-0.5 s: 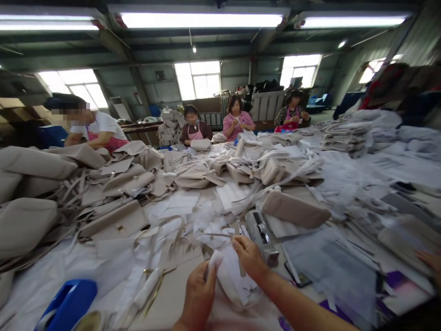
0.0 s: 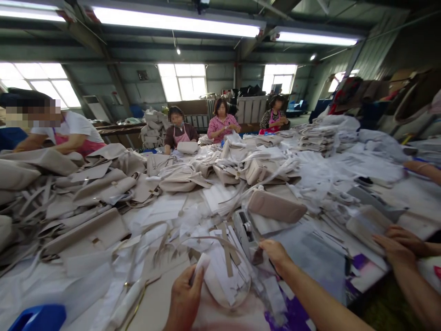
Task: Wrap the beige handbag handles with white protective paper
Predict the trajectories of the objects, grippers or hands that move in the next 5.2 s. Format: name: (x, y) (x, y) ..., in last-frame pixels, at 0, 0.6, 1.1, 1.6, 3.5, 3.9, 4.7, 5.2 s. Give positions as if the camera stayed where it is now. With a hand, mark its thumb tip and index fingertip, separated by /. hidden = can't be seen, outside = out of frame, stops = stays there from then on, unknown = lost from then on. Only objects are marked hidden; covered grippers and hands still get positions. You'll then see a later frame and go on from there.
beige handbag handle in white protective paper: (202, 264) (207, 272) (213, 274) (210, 271) (194, 282) (197, 280) (202, 275) (200, 288)
small piece of clear tape: (258, 248) (240, 271) (214, 276) hidden hidden hidden hidden hidden
left hand: (204, 269)/(205, 276) (206, 276)/(209, 269) (210, 285)/(212, 271) (209, 278)/(211, 278) (187, 317)/(193, 319) (189, 306)/(193, 321) (193, 302)/(194, 314) (193, 308)/(195, 311)
right hand: (261, 246)/(260, 251) (241, 271)/(244, 281) (214, 276)/(218, 287) (215, 272)/(219, 271) (186, 301)/(191, 300) (195, 294)/(198, 295) unknown

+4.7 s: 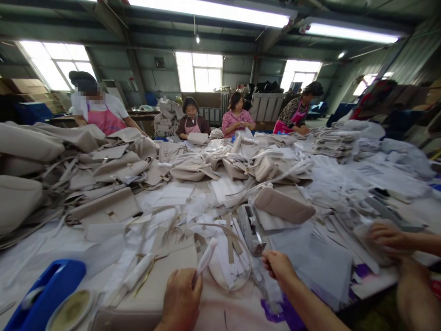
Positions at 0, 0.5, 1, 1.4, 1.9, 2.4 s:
beige handbag handle in white protective paper: (207, 255) (205, 265) (212, 262) (214, 263) (214, 262) (206, 258)
small piece of clear tape: hidden (235, 268) (206, 272) hidden hidden hidden
left hand: (198, 275)/(198, 286) (197, 280)/(199, 283) (200, 279)/(203, 268) (201, 277)/(202, 267) (202, 277)/(205, 269) (201, 278)/(206, 284)

